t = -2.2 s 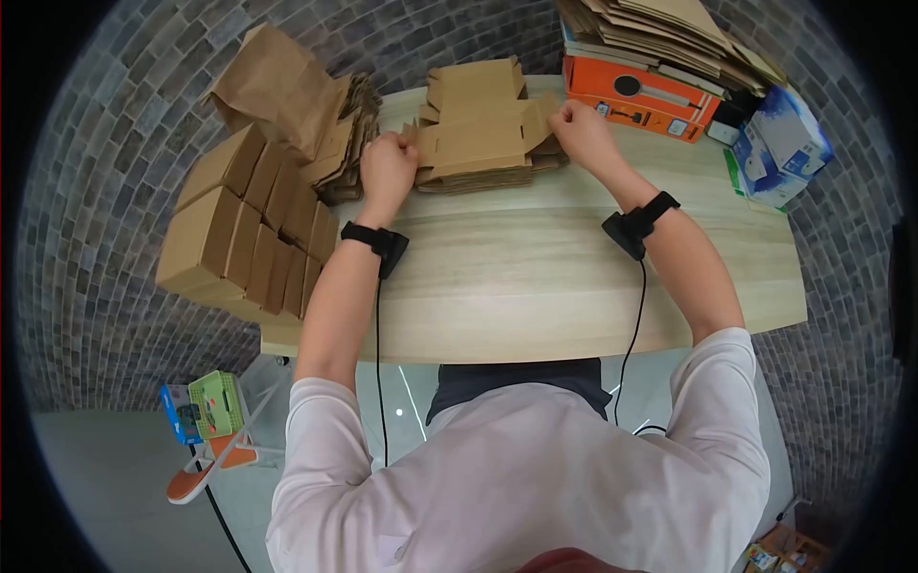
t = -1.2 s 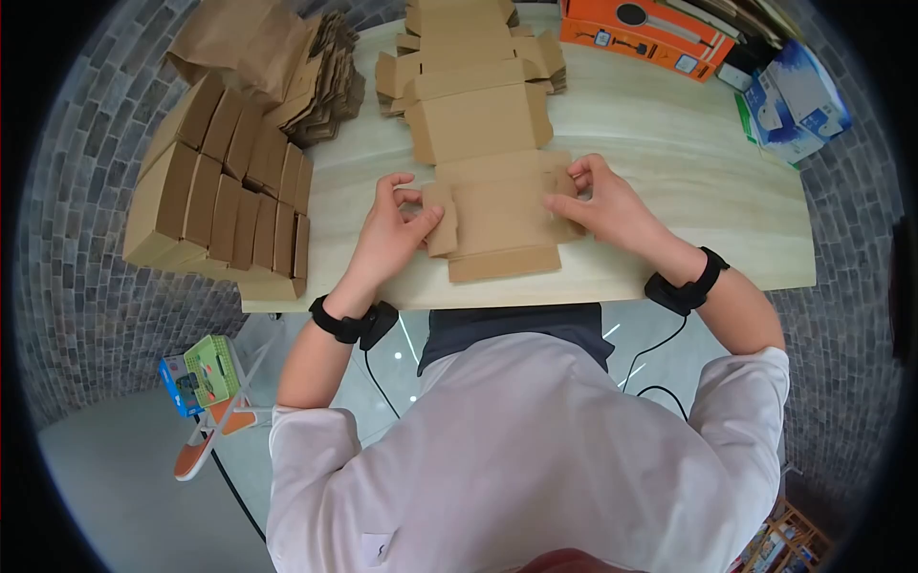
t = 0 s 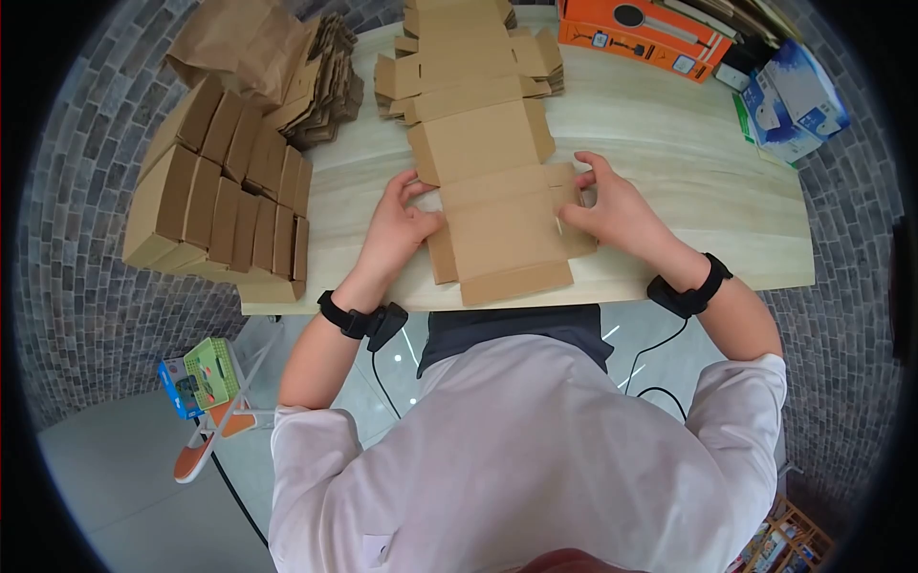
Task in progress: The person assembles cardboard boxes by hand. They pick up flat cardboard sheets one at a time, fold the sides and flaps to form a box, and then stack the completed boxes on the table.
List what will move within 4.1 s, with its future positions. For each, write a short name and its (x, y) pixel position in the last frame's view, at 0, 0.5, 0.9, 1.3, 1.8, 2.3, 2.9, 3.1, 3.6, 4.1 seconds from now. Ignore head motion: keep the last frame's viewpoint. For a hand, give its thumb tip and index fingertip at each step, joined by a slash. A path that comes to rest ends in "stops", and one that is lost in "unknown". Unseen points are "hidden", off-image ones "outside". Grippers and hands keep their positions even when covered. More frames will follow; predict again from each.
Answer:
brown cardboard folding box: (493, 189) (489, 184) (486, 181) (478, 176) (481, 178) (485, 178) (495, 201) (495, 210) stops
left hand: (440, 219)/(419, 172) (431, 213)/(429, 170) (429, 210)/(436, 175) (417, 206)/(422, 173) (418, 207)/(426, 182) (424, 209)/(429, 169) (430, 210)/(437, 171) (434, 217)/(439, 182) (437, 226)/(445, 168) (451, 222)/(449, 166)
right hand: (559, 216)/(586, 155) (587, 202)/(573, 159) (581, 196)/(569, 159) (578, 197)/(562, 176) (577, 196)/(559, 173) (545, 182)/(544, 166) (549, 206)/(547, 176) (548, 211)/(547, 181) (554, 215)/(543, 152) (550, 213)/(532, 150)

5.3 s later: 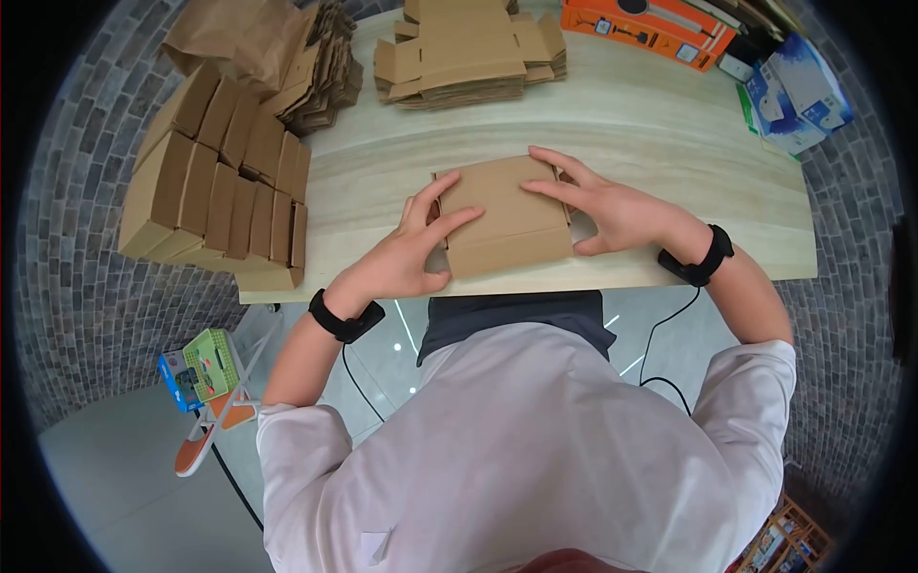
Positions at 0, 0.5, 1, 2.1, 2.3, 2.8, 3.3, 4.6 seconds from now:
brown cardboard folding box: (503, 212) (494, 161) (496, 146) (491, 161) (491, 161) (492, 162) (491, 159) (119, 142)
left hand: (439, 271)/(482, 216) (454, 170)/(447, 139) (441, 135)/(438, 105) (408, 138)/(441, 126) (410, 139)/(441, 126) (420, 148)/(450, 136) (430, 152)/(440, 134) (89, 154)/(94, 140)
right hand: (583, 248)/(526, 187) (550, 149)/(537, 132) (541, 135)/(542, 105) (559, 119)/(521, 117) (553, 115)/(521, 113) (557, 158)/(524, 134) (556, 154)/(536, 137) (119, 151)/(104, 124)

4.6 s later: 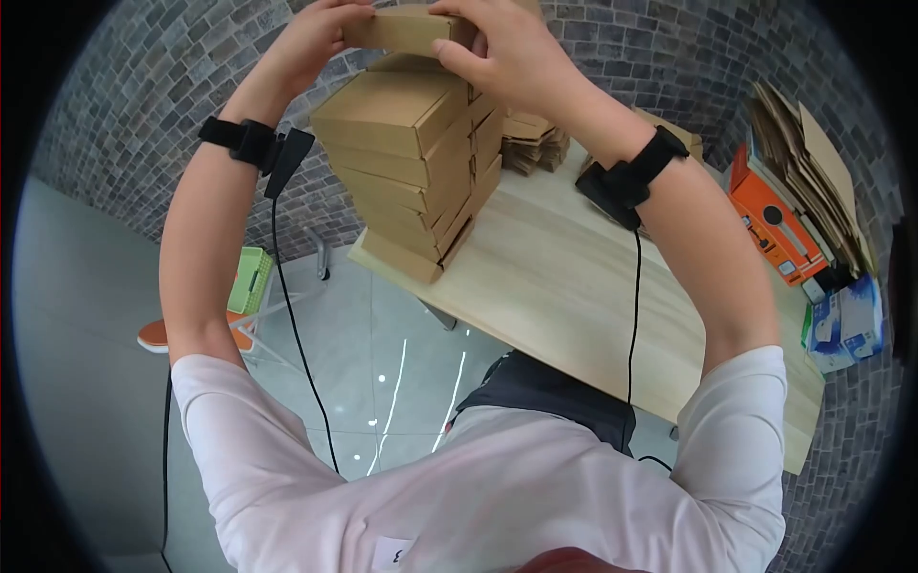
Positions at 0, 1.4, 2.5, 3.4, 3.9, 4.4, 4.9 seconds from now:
brown cardboard folding box: (406, 32) (434, 42) stops
brown cardboard folding box: (667, 135) (670, 184) (682, 185) (650, 302) (646, 302) (642, 324) (641, 300)
left hand: (367, 8)/(372, 2) (604, 175)/(597, 149) (620, 150)/(616, 154) (577, 300)/(568, 263) (574, 305)/(585, 258) (582, 297)/(598, 255) (589, 252)/(612, 239)
right hand: (449, 46)/(446, 7) (716, 233)/(728, 218) (710, 220)/(710, 218) (662, 338)/(662, 324) (661, 332)/(667, 293) (671, 326)/(672, 283) (674, 304)/(677, 272)

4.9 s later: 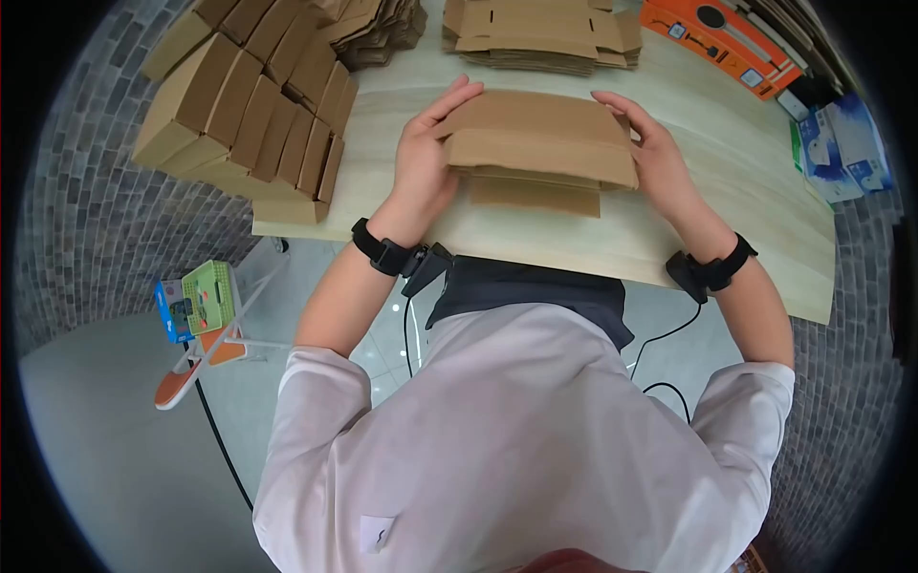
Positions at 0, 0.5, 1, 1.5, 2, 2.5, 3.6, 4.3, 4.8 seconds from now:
brown cardboard folding box: (535, 146) (526, 135) (531, 140) (530, 146) (535, 146) (527, 155) (509, 142) (525, 115) (532, 113)
left hand: (458, 113)/(483, 88) (445, 101)/(472, 79) (480, 124)/(482, 76) (483, 129)/(493, 75) (476, 106)/(494, 91) (467, 107)/(466, 85) (457, 104)/(485, 104) (472, 95)/(464, 85) (465, 92)/(437, 71)
right hand: (602, 139)/(593, 99) (597, 133)/(576, 94) (601, 154)/(580, 91) (596, 156)/(583, 95) (596, 138)/(583, 91) (587, 136)/(602, 84) (585, 155)/(580, 88) (572, 132)/(574, 105) (603, 100)/(592, 70)

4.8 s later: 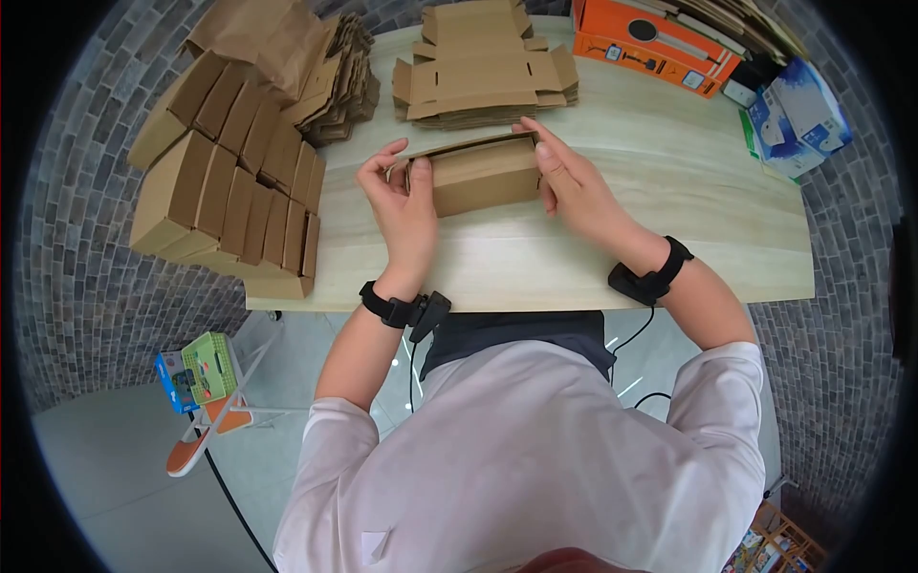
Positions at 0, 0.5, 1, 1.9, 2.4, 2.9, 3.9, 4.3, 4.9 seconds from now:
brown cardboard folding box: (478, 175) (481, 173) (481, 176) (487, 174) (487, 173) (487, 174) (485, 171) (480, 173) (241, 183)
left hand: (416, 164)/(389, 148) (417, 163)/(412, 130) (416, 162)/(424, 143) (422, 161)/(428, 145) (424, 158)/(429, 144) (424, 156)/(429, 143) (444, 176)/(443, 149) (432, 186)/(411, 145) (173, 343)/(113, 284)
right hand: (539, 150)/(528, 121) (534, 134)/(521, 134) (541, 147)/(518, 132) (541, 133)/(520, 131) (534, 144)/(517, 132) (538, 154)/(519, 134) (544, 171)/(524, 150) (541, 183)/(535, 136) (365, 188)/(251, 185)

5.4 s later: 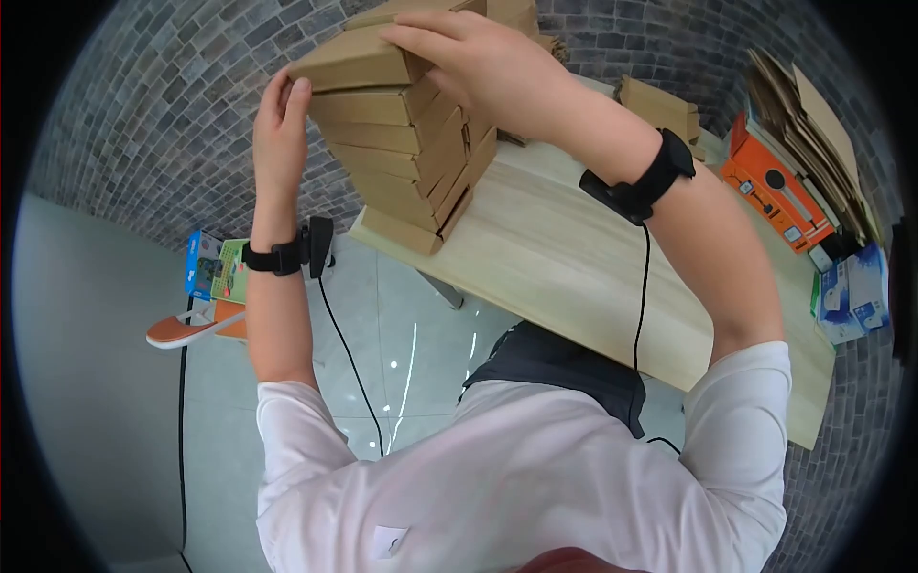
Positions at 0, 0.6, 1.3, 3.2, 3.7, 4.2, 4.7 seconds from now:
left hand: (302, 78)/(294, 65) (619, 254)/(625, 241) (647, 235)/(636, 233) stops
right hand: (435, 67)/(394, 36) (638, 261)/(632, 240) (671, 264)/(686, 265) stops

